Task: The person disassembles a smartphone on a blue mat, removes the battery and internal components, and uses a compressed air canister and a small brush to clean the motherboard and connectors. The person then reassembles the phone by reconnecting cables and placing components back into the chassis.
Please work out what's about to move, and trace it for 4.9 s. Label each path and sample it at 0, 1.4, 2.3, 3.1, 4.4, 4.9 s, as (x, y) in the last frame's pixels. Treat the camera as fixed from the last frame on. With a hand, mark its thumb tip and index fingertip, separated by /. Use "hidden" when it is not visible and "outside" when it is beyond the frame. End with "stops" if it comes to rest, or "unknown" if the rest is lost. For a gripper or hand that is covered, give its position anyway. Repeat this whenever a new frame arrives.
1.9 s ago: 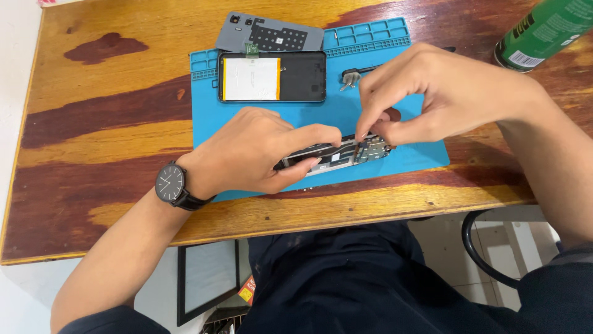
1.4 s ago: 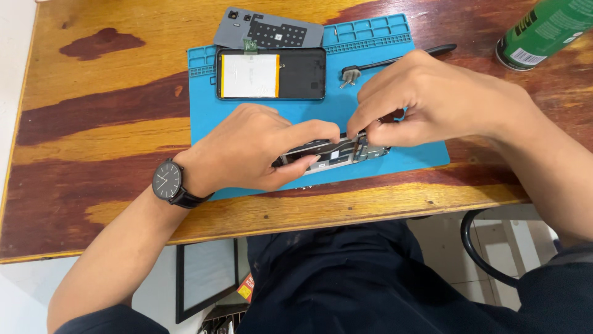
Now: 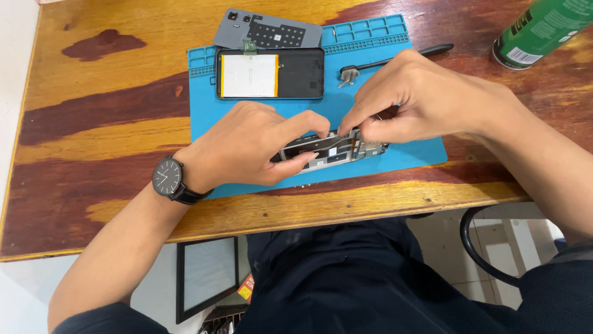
opened smartphone chassis with exposed motherboard: (327, 151) (333, 147) (329, 146) (324, 137) (318, 141) (317, 140)
left hand: (311, 158)/(318, 135) (312, 156)/(332, 128) (312, 150)/(321, 114) (308, 175)/(308, 106) (308, 177)/(307, 113) (309, 178)/(307, 112)
right hand: (363, 128)/(342, 129) (377, 118)/(358, 126) (363, 112)/(342, 106) (345, 126)/(333, 122) (347, 154)/(342, 146) (352, 152)/(356, 150)

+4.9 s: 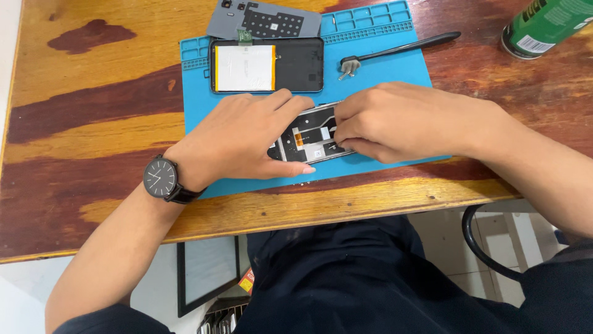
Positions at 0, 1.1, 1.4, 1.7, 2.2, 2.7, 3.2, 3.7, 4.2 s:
opened smartphone chassis with exposed motherboard: (317, 134) (318, 133) (317, 135) (322, 124) (319, 78) (297, 47) (323, 138) stops
left hand: (308, 173)/(306, 104) (308, 173)/(306, 104) (307, 173)/(306, 103) (300, 159)/(308, 92) (300, 107)/(254, 13) (295, 80)/(296, 47) (300, 127)/(322, 108) (302, 128)/(315, 89) (305, 173)/(303, 160)
right hand: (353, 145)/(357, 143) (363, 136)/(344, 135) (364, 137)/(336, 139) (357, 108)/(354, 104) (341, 97)/(333, 90) (359, 92)/(356, 86) (343, 87)/(341, 86) (337, 112)/(327, 107) (338, 113)/(326, 108)

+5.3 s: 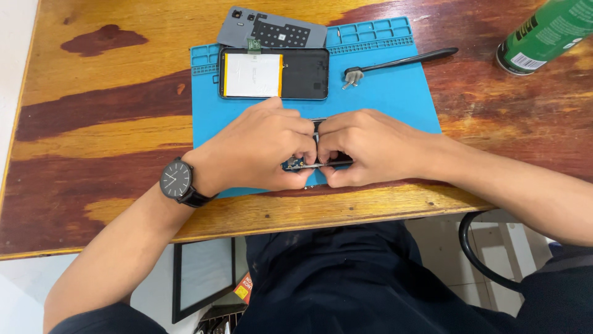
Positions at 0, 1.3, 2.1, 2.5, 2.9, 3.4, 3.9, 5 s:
opened smartphone chassis with exposed motherboard: (318, 150) (316, 148) (317, 148) (329, 141) stops
left hand: (307, 176)/(301, 164) (309, 172)/(299, 162) (307, 171)/(299, 161) (309, 178)/(299, 154) (305, 167)/(298, 136) stops
right hand: (330, 175)/(331, 162) (328, 173)/(327, 163) (328, 174)/(329, 164) (339, 118)/(329, 110) (342, 120)/(333, 112) (334, 122)/(326, 115) (346, 129)/(324, 116) (347, 131)/(328, 119)

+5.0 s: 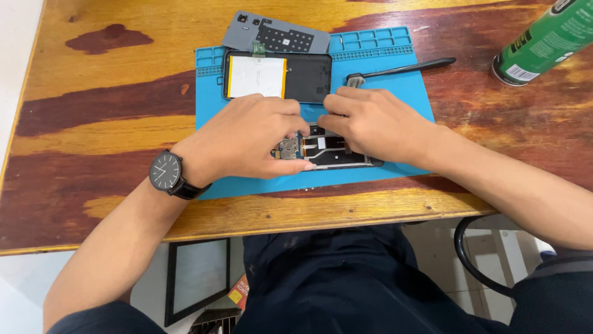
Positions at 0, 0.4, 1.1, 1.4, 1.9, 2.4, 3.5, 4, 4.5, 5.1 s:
right hand: (346, 136)/(329, 123) (329, 128)/(327, 119) (333, 132)/(323, 120) (345, 135)/(326, 120) (338, 138)/(321, 126) (336, 141)/(317, 128) (346, 140)/(322, 127) (351, 137)/(326, 129) (340, 139)/(318, 125) (337, 133)/(321, 121)

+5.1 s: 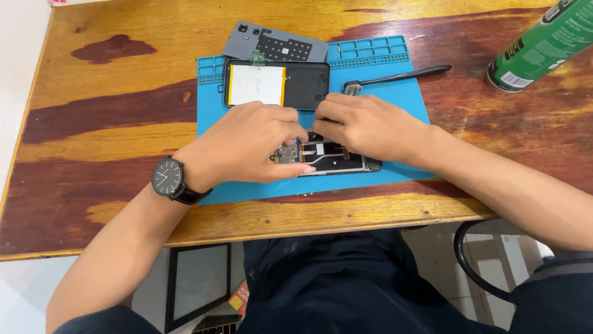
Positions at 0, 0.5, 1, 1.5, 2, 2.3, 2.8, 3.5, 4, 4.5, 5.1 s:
left hand: (308, 172)/(298, 143) (306, 172)/(297, 144) (307, 173)/(298, 143) (307, 173)/(298, 145) (307, 172)/(298, 144) (308, 172)/(299, 145) (309, 172)/(298, 145) (309, 173)/(299, 144) (309, 173)/(302, 143) (317, 183)/(316, 135) (321, 204)/(312, 130)
right hand: (335, 138)/(320, 127) (335, 143)/(319, 131) (335, 143)/(321, 131) (334, 145)/(319, 132) (335, 143)/(320, 131) (332, 144)/(319, 132) (334, 145)/(314, 132) (332, 144)/(318, 132) (355, 130)/(333, 124) (353, 106)/(343, 98) (351, 108)/(343, 104)

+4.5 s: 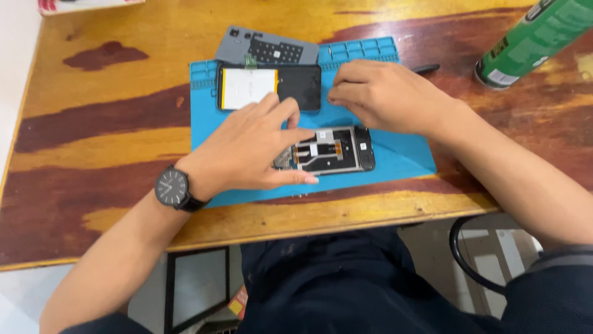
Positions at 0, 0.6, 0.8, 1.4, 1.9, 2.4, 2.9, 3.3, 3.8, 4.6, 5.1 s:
left hand: (311, 185)/(308, 138) (316, 206)/(305, 133) (314, 211)/(301, 132) (307, 209)/(295, 136) (306, 207)/(294, 134) (307, 209)/(301, 134) (306, 210)/(297, 135) (305, 175)/(289, 138) (299, 161)/(293, 137) (307, 190)/(308, 143) (307, 190)/(313, 148)
right hand: (344, 108)/(334, 101) (342, 111)/(334, 106) (342, 113)/(334, 108) (342, 113)/(335, 108) (342, 116)/(334, 112) (342, 116)/(335, 112) (350, 118)/(329, 112) (334, 128)/(325, 122) (317, 139)/(310, 132) (347, 115)/(339, 111) (345, 125)/(338, 121)

